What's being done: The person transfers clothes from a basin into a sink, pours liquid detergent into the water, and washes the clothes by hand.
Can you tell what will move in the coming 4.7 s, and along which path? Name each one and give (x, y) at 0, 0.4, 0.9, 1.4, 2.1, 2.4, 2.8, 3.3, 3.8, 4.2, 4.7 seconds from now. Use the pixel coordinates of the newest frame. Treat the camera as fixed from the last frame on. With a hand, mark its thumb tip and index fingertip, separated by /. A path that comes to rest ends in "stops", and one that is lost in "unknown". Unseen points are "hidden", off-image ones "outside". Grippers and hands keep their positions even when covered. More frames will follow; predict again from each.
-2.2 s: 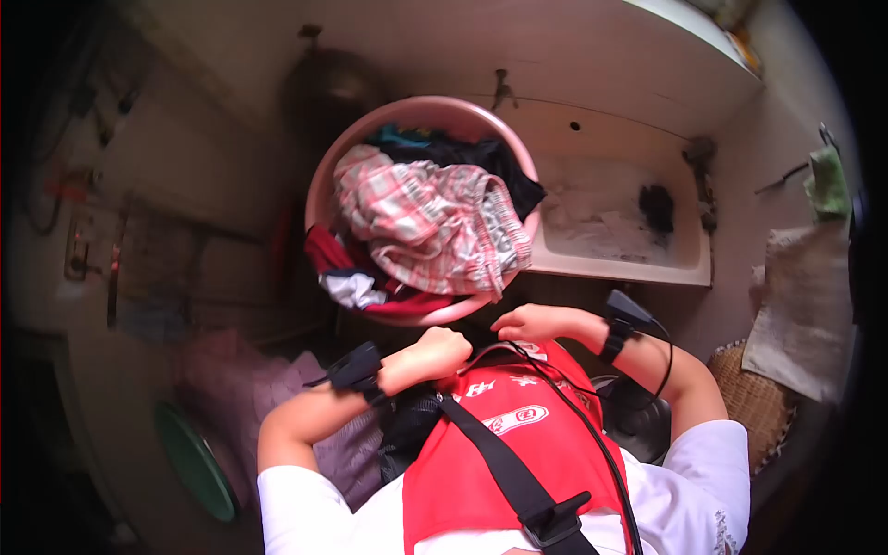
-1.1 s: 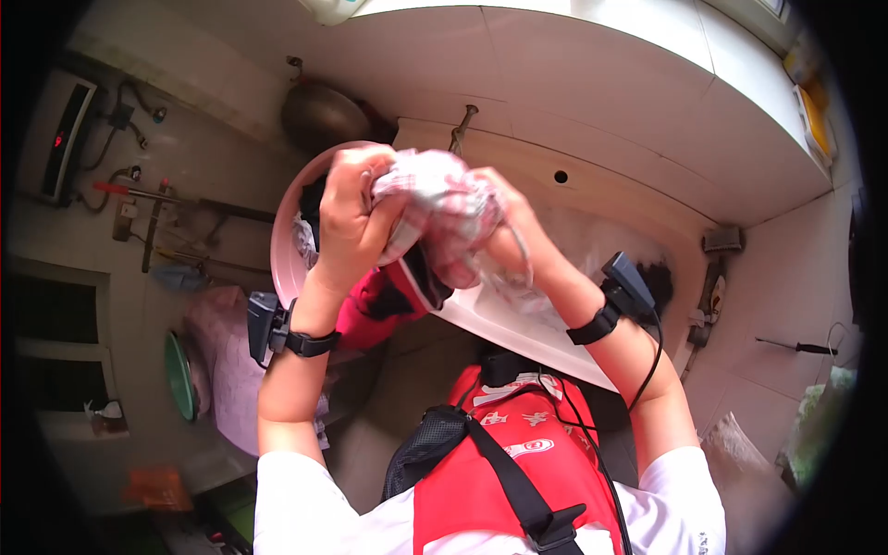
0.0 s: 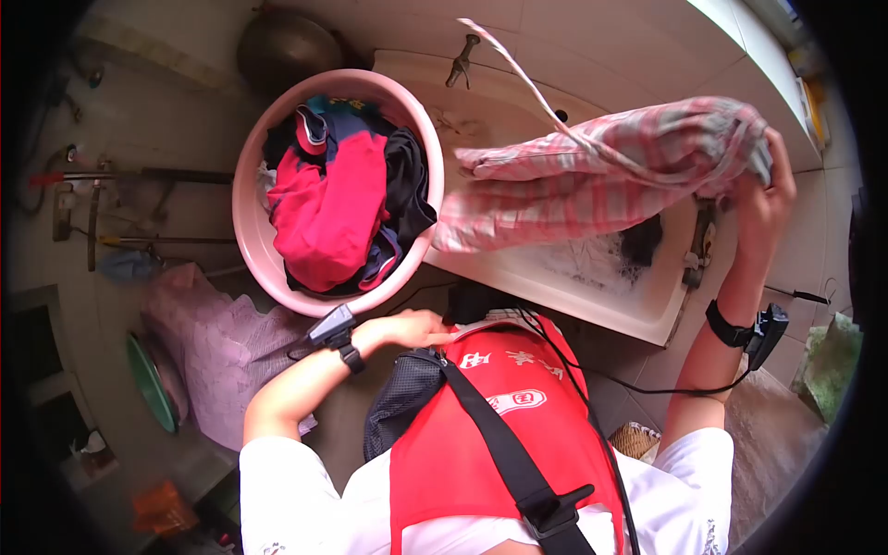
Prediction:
pink plaid shorts: (617, 173) (562, 188) (564, 188) (563, 183) (599, 167) (585, 158) (568, 167) (580, 164) (573, 156) (587, 147) (587, 147)
white cloth: (590, 185) (590, 185) (590, 185) (590, 185) (590, 185) (590, 185) (590, 185) (590, 185) (590, 185) (591, 199) (618, 177)
left hand: (449, 335)/(438, 340) (377, 458)/(381, 462) (400, 450)/(401, 460) (408, 392)/(395, 398) (532, 165)/(523, 143) (565, 189)/(572, 162) (532, 183)/(533, 164) (547, 205)/(554, 186) (537, 202)/(541, 179) (551, 212)/(557, 198) (551, 216)/(553, 199)
right hand: (747, 155)/(755, 120) (618, 212)/(623, 191) (599, 225)/(605, 211) (588, 233)/(596, 220) (639, 204)/(655, 176) (595, 202)/(592, 168) (577, 200)/(576, 177) (584, 245)/(581, 228) (573, 218)/(575, 206) (595, 231)/(595, 223) (646, 171)/(639, 166)

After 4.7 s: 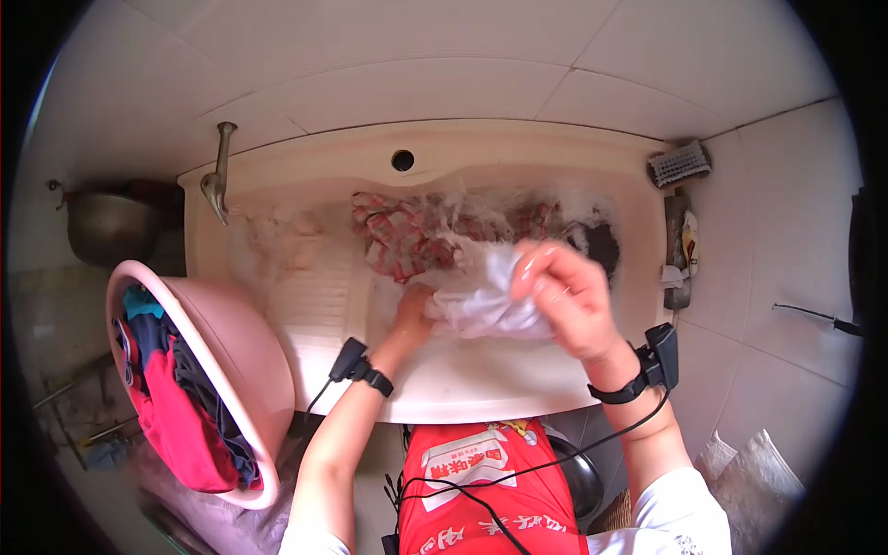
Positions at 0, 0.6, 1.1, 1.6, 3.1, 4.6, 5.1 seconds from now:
pink plaid shorts: (423, 236) (497, 265) (503, 258) (491, 244) (485, 275) (442, 273) (418, 271)
white cloth: (486, 294) (403, 252) (372, 218) stops
left hand: (442, 309)/(437, 286) (385, 251)/(368, 240) (430, 239)/(422, 218) (469, 303)/(469, 290) (448, 315)/(457, 296) (437, 297)/(459, 272) (420, 295)/(436, 274)
right hand: (533, 291)/(515, 285) (549, 306)/(544, 294) (560, 272)/(565, 238) (523, 287)/(530, 274) (473, 272)/(457, 278) (576, 280)/(569, 260) (493, 274)/(472, 246)

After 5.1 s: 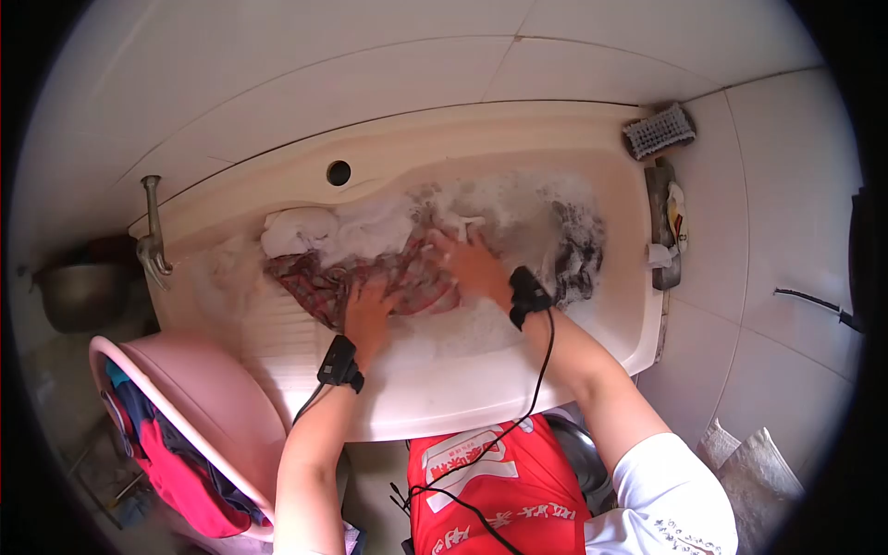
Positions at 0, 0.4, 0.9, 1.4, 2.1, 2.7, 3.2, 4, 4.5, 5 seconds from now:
pink plaid shorts: (382, 282) (394, 284) (396, 289) (396, 293) (279, 376) stops
white detergent bottle: hidden hidden hidden hidden hidden hidden hidden hidden (257, 484) (570, 436)
clear teal bottle cap: hidden hidden hidden hidden hidden hidden hidden hidden (123, 503) (387, 455)
left hand: (388, 307)/(400, 283) (371, 300)/(389, 278) (416, 313)/(415, 305) (409, 329)/(411, 321) (148, 274)/(175, 283) (159, 243)/(183, 247) (331, 399)/(324, 387) (164, 552)/(156, 548) unknown
right hand: (461, 275)/(434, 249) (481, 327)/(469, 298) (513, 232)/(510, 220) (563, 272)/(564, 269) (505, 229)/(507, 227) (499, 233)/(503, 224) (352, 321)/(368, 300) unknown

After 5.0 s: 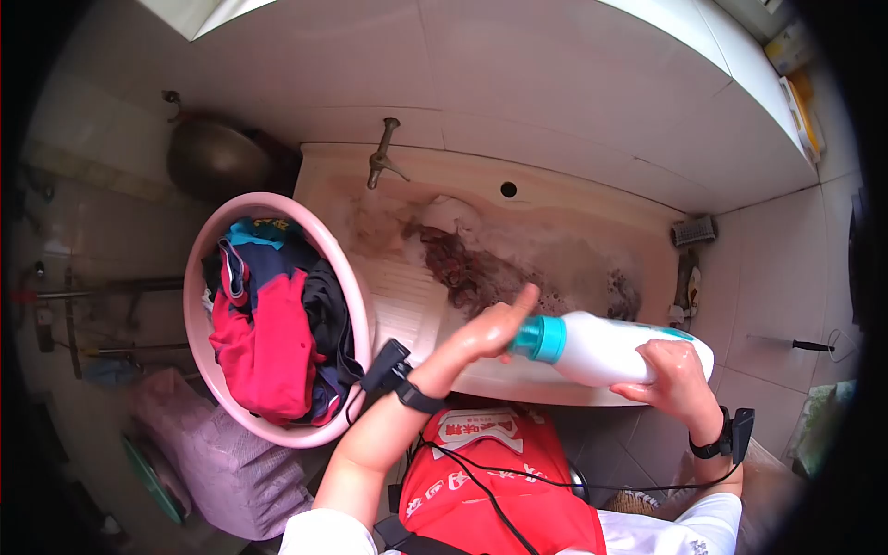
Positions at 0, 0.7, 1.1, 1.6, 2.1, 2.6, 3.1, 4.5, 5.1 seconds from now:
white detergent bottle: (624, 352) (640, 347) (653, 342) (623, 326) (584, 298) (593, 291) (584, 297) (593, 332) (575, 337)
clear teal bottle cap: (524, 337) (517, 322) (521, 322) (507, 300) (374, 204) (366, 201) (406, 212) (509, 313) (509, 307)
left hand: (535, 291)/(516, 327) (530, 346)/(535, 301) (531, 344)/(526, 297) (524, 325)/(524, 274) (392, 192)/(363, 197) (387, 185)/(356, 193) (388, 193)/(409, 202) (522, 330)/(521, 290) (538, 305)/(526, 277)
right hand: (616, 385)/(644, 357) (627, 382)/(658, 359) (633, 384)/(665, 356) (629, 362)/(660, 335) (600, 326)/(618, 309) (605, 315)/(624, 298) (599, 322)/(618, 306) (596, 353)/(614, 328) (605, 362)/(612, 334)

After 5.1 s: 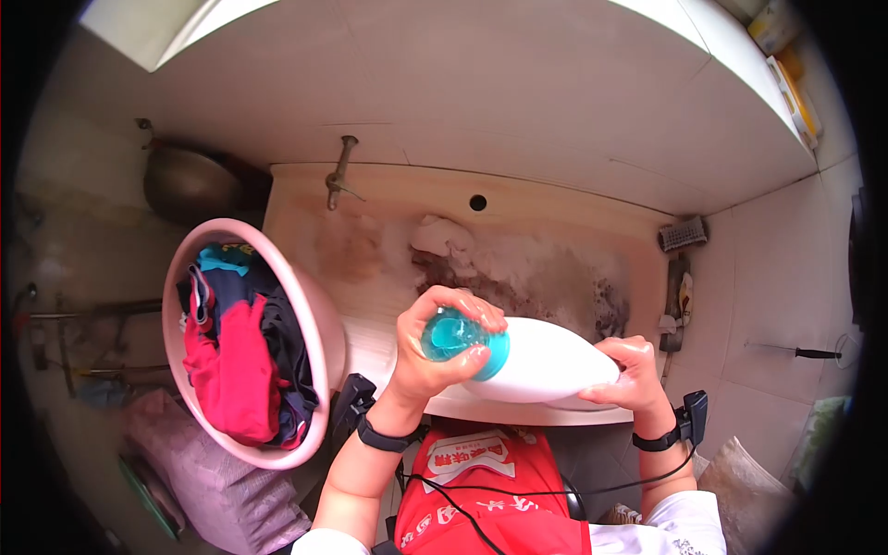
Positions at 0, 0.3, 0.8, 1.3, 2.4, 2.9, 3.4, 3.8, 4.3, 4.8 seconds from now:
pink plaid shorts: (451, 275) (451, 275) (451, 275) (451, 275) (490, 328) (479, 327) (491, 332) (477, 332) (486, 326) (524, 322)
white detergent bottle: (548, 361) (519, 368) hidden hidden hidden hidden hidden hidden hidden hidden
clear teal bottle cap: (452, 339) (361, 369) hidden hidden hidden hidden hidden hidden hidden hidden
left hand: (486, 335)/(471, 304) (379, 400)/(390, 315) (278, 392)/(275, 371) (253, 375)/(250, 360) (488, 335)/(481, 333) (487, 322)/(493, 319) (469, 325)/(466, 303) (484, 328)/(474, 316) (494, 330)/(496, 320) (464, 317)/(471, 308)
right hand: (575, 393)/(584, 360) (563, 415)/(574, 363) unknown

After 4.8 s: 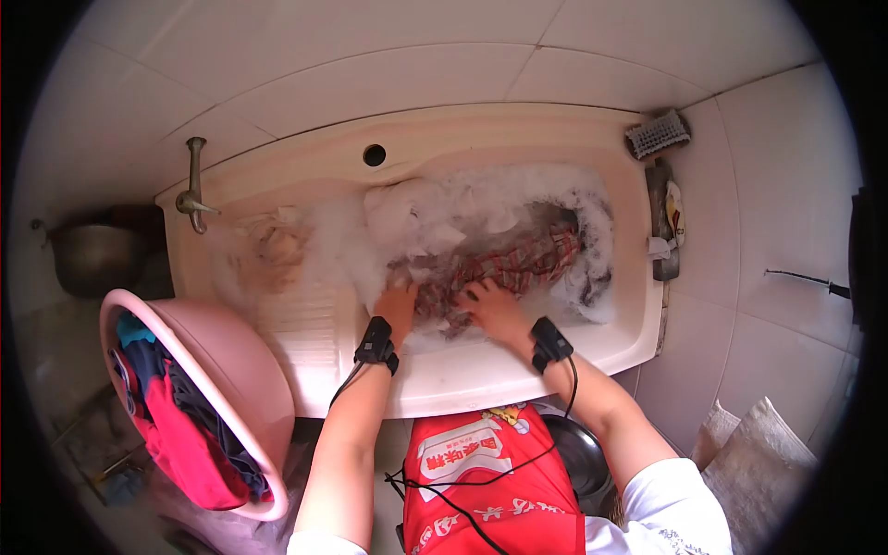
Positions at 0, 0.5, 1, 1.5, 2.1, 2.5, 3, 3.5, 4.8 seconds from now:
pink plaid shorts: (488, 275) (496, 268) (486, 439) outside (456, 281) (488, 333) (541, 518) (238, 295) (215, 280)
small black garment: (590, 257) (590, 257) (590, 257) (590, 257) (590, 257) (590, 257) (590, 257) (590, 257) (230, 268)
left hand: (412, 291)/(418, 278) (439, 337)/(434, 330) (286, 484)/(258, 473) (239, 545)/(170, 508) (440, 332)/(442, 318) (475, 361)/(455, 303) (322, 317)/(312, 282) (221, 275)/(207, 277) (450, 318)/(447, 296)
right hand: (478, 306)/(464, 290) (481, 325)/(479, 308) (654, 309)/(664, 281) (779, 343)/(839, 339) (508, 317)/(502, 294) (507, 341)/(505, 296) unknown

